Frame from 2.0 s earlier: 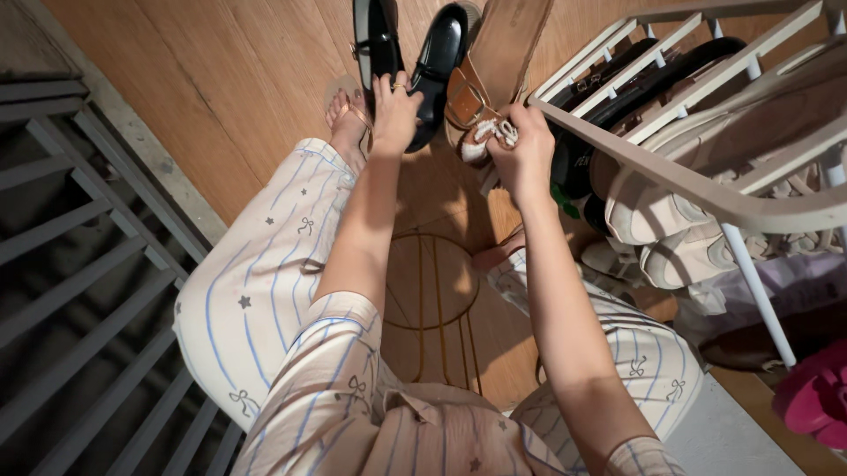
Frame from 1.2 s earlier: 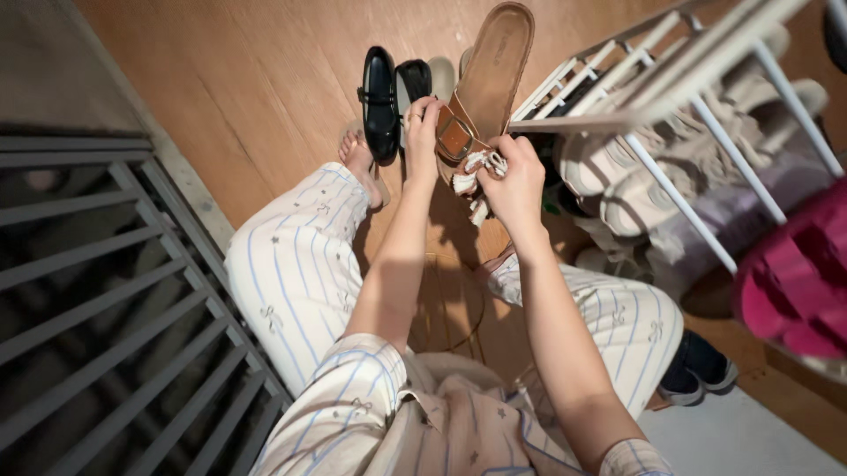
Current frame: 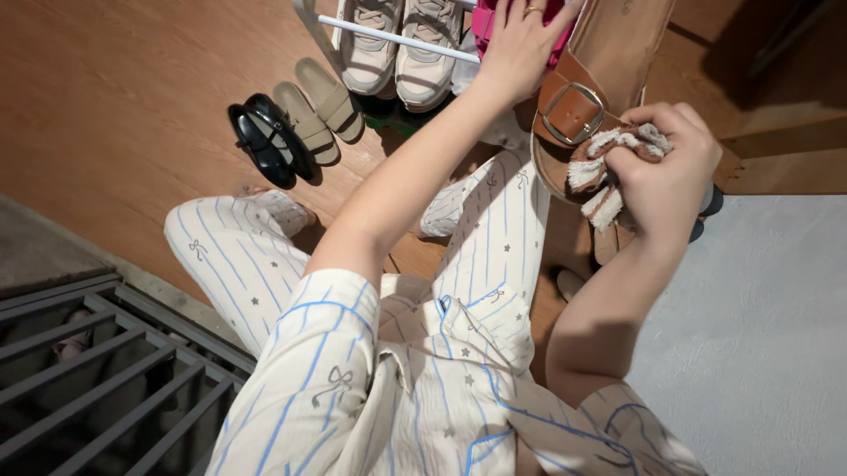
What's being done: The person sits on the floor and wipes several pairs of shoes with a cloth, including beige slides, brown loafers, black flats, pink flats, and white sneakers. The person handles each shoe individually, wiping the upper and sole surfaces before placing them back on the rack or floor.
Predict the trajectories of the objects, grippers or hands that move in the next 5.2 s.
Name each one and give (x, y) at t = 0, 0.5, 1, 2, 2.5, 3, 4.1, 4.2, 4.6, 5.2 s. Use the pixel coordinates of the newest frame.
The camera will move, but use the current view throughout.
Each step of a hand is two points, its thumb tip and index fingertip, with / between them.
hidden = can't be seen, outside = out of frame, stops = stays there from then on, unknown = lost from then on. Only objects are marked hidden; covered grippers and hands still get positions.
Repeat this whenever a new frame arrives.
pair of pink sandals: (503, 26) (504, 28) (464, 58) (254, 110) (265, 91) (288, 89) (311, 100) stops
brown buckle sandal: (598, 86) (601, 88) (558, 80) (299, 95) (275, 53) (280, 47) (277, 67) (277, 80) (319, 114) (284, 120)
brown and white striped cloth: (611, 165) (615, 168) (589, 158) (350, 135) (316, 94) (319, 86) (309, 107) (313, 119) (331, 86) (290, 113)
left hand: (540, 56)/outside (562, 44)/outside (506, 75)/(485, 29) (309, 140)/(280, 124) (301, 121)/(284, 100) (317, 111)/(300, 92) (303, 132)/(282, 88) (316, 145)/(294, 101) (323, 115)/(312, 100) (237, 119)/(304, 84)
right hand: (625, 151)/(630, 129) (627, 154)/(633, 132) (597, 142)/(600, 119) (349, 129)/(341, 113) (315, 88)/(309, 72) (320, 86)/(311, 71) (306, 105)/(307, 90) (307, 114)/(304, 96) (341, 77)/(315, 35) (310, 133)/(298, 124)

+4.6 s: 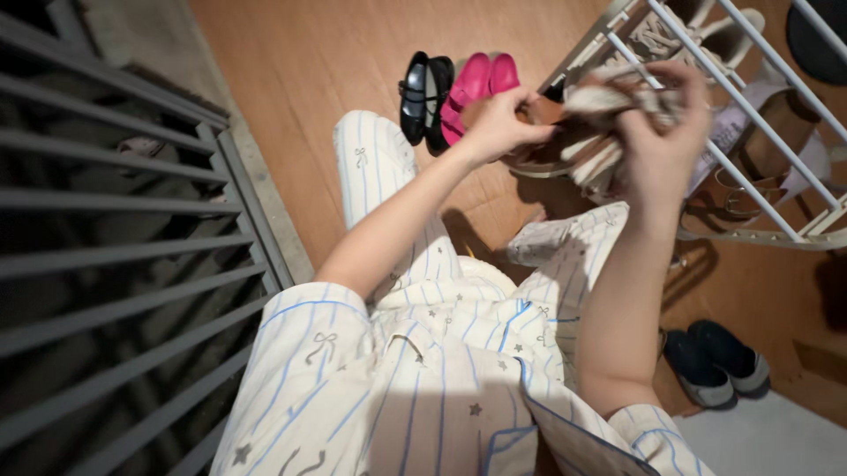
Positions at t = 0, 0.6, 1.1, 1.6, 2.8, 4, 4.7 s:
brown buckle sandal: (545, 126) (545, 119) (579, 129) (620, 164) (645, 259) (637, 307) (601, 258)
brown and white striped cloth: (609, 119) (566, 121) (668, 132) (616, 206) (741, 311) (656, 313) (636, 304)
left hand: (552, 130)/(546, 110) (517, 96)/(582, 102) (578, 137)/(610, 123) (594, 126)/(669, 149) (686, 277)/(670, 267) (614, 309)/(641, 319) (604, 277)/(623, 262)
right hand: (624, 117)/(639, 71) (563, 147)/(566, 134) (662, 151)/(690, 137) (610, 232)/(616, 219) (721, 329)/(733, 320) (666, 314)/(664, 298) (631, 309)/(647, 291)

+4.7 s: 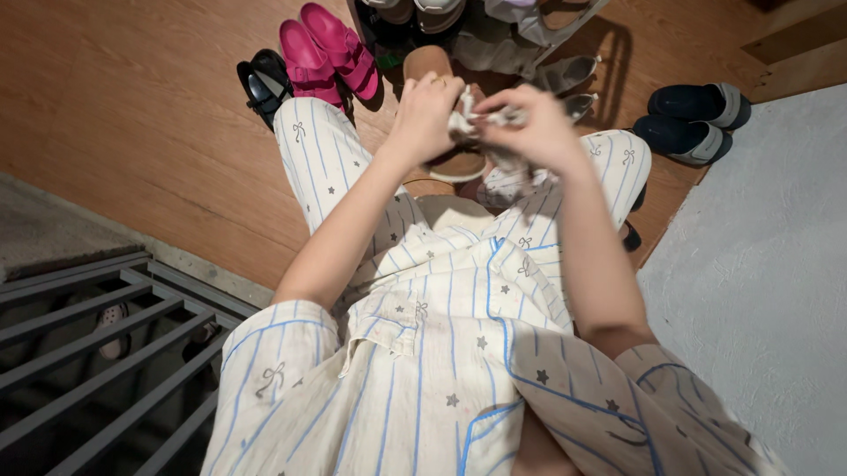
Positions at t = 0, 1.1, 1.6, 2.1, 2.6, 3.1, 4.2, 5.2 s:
brown buckle sandal: (441, 112) (434, 117) (442, 80) (454, 28) outside outside stops
brown buckle sandal: (562, 13) (562, 13) (562, 13) outside outside outside (438, 22) (417, 28)
brown and white striped cloth: (487, 126) (458, 140) (484, 101) (516, 39) (503, 48) (499, 65) outside (516, 35)
left hand: (458, 126)/(458, 100) (434, 147)/(450, 124) (437, 107)/(443, 70) (436, 78)/(452, 27) outside outside (414, 30)/(474, 32) (445, 54)/(424, 36)
right hand: (486, 133)/(486, 107) (453, 168)/(456, 123) (478, 99)/(477, 76) (520, 32)/outside (509, 29)/(532, 12) (503, 35)/(518, 30) (489, 13)/outside (539, 54)/(541, 5)

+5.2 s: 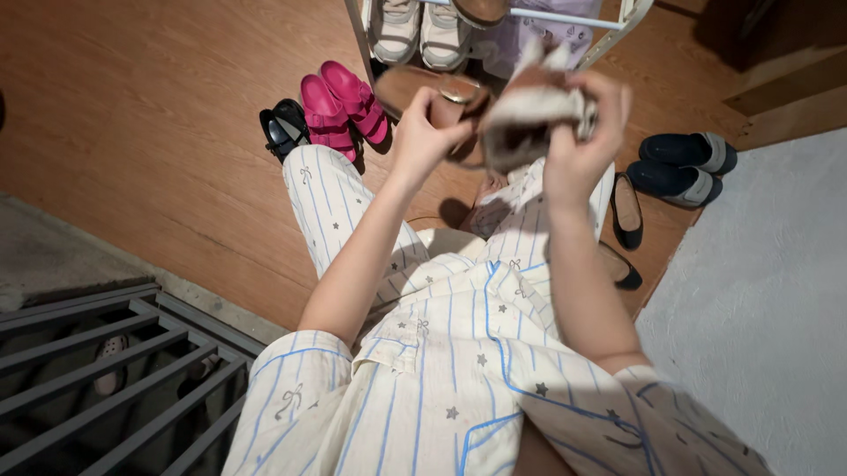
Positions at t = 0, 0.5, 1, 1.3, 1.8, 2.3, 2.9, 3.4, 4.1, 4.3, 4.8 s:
brown buckle sandal: (443, 108) (457, 114) (446, 89) (464, 116) (444, 120) (417, 100) (438, 122) (455, 154) (472, 90) (478, 84) (495, 86)
brown and white striped cloth: (532, 112) (505, 96) (453, 140) (511, 103) (492, 129) (462, 172) (465, 130) (486, 150) (510, 141) (503, 148) (513, 152)
left hand: (465, 122)/(445, 106) (454, 149)/(451, 127) (453, 140)/(446, 122) (449, 163)/(451, 139) (440, 156)/(437, 135) (440, 135)/(430, 114) (448, 147)/(442, 72) (432, 165)/(448, 110) (470, 161)/(461, 92) (454, 121)/(424, 87) (450, 138)/(466, 116)
right hand: (553, 128)/(554, 90) (506, 103)/(501, 89) (478, 152)/(466, 136) (523, 96)/(519, 83) (499, 109)/(499, 94) (473, 170)/(463, 155) (470, 139)/(469, 104) (472, 181)/(472, 144) (514, 74)/(493, 74) (514, 80)/(501, 76) (525, 93)/(518, 90)

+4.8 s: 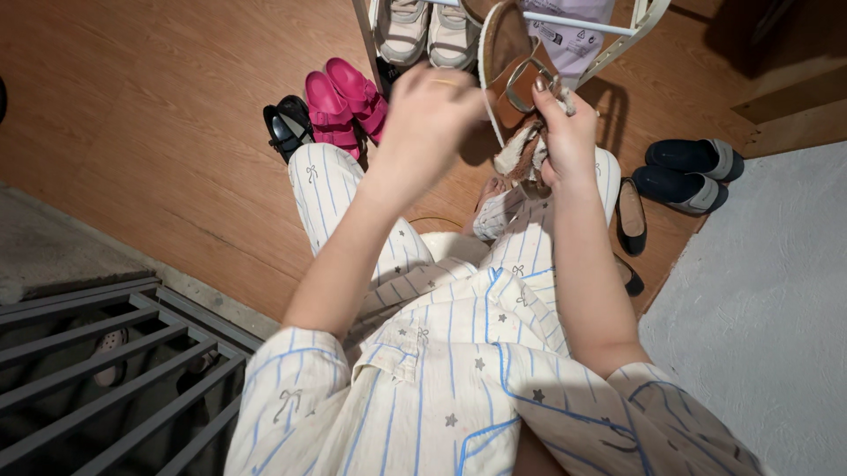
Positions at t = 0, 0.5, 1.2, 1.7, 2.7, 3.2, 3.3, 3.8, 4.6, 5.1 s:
brown buckle sandal: (512, 79) (516, 77) (532, 99) (485, 85) (458, 79) (432, 69) (450, 76) (458, 93) (468, 86) (454, 81)
brown and white striped cloth: (525, 148) (522, 145) (549, 146) (520, 116) (480, 114) (486, 140) (521, 84) (489, 98) (481, 118) (466, 111)
left hand: (464, 130)/(482, 108) (642, 291)/(691, 267) (540, 83)/(503, 28) (459, 100)/(495, 109) (429, 91)/(470, 101) (415, 81)/(438, 89) (443, 101)/(450, 96) (445, 116)/(453, 119) (426, 96)/(478, 105) (421, 90)/(471, 94)
right hand: (541, 88)/(535, 84) (540, 82)/(536, 79) (570, 82)/(552, 72) (516, 88)/(525, 77) (486, 87)/(480, 76) (489, 131)/(483, 115) (520, 81)/(517, 63) (504, 98)/(502, 81) (470, 110)/(473, 83) (472, 128)/(477, 92)

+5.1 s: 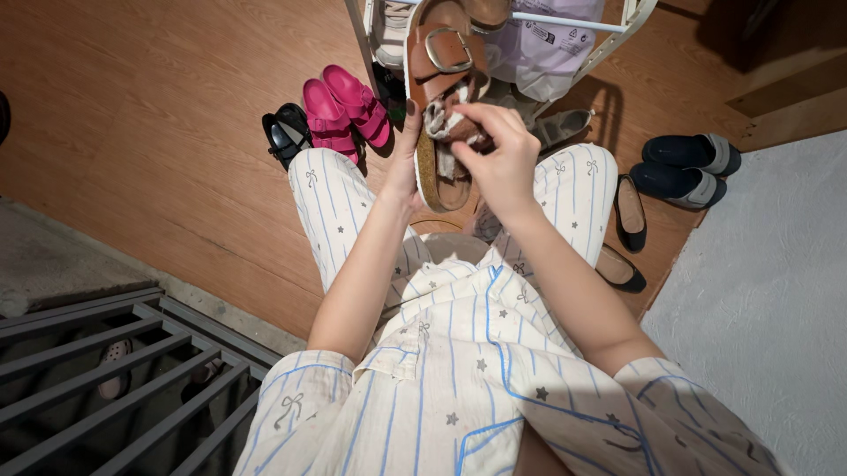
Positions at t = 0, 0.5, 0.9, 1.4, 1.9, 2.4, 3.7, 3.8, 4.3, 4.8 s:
brown buckle sandal: (441, 95) (437, 91) (436, 94) (414, 91) (470, 133) (460, 129) (434, 117) (428, 111) (433, 101) (430, 88)
brown and white striped cloth: (453, 126) (447, 124) (459, 119) (475, 131) (510, 84) (509, 88) (459, 96) (452, 125) (439, 158) (426, 156)
left hand: (408, 106)/(458, 106) (402, 105)/(451, 105) (408, 104)/(450, 104) (406, 111)/(426, 112) (465, 168)/(475, 147) (450, 174)/(462, 145) (398, 135)/(441, 131) (387, 131)/(437, 127) (388, 132)/(440, 133) (398, 131)/(412, 100)
right hand: (460, 141)/(463, 107) (455, 152)/(462, 125) (467, 132)/(468, 102) (485, 127)/(487, 98) (519, 62)/(521, 23) (521, 56)/(518, 24) (478, 140)/(452, 112) (475, 169)/(444, 145) (452, 189)/(433, 153) (420, 206)/(426, 148)

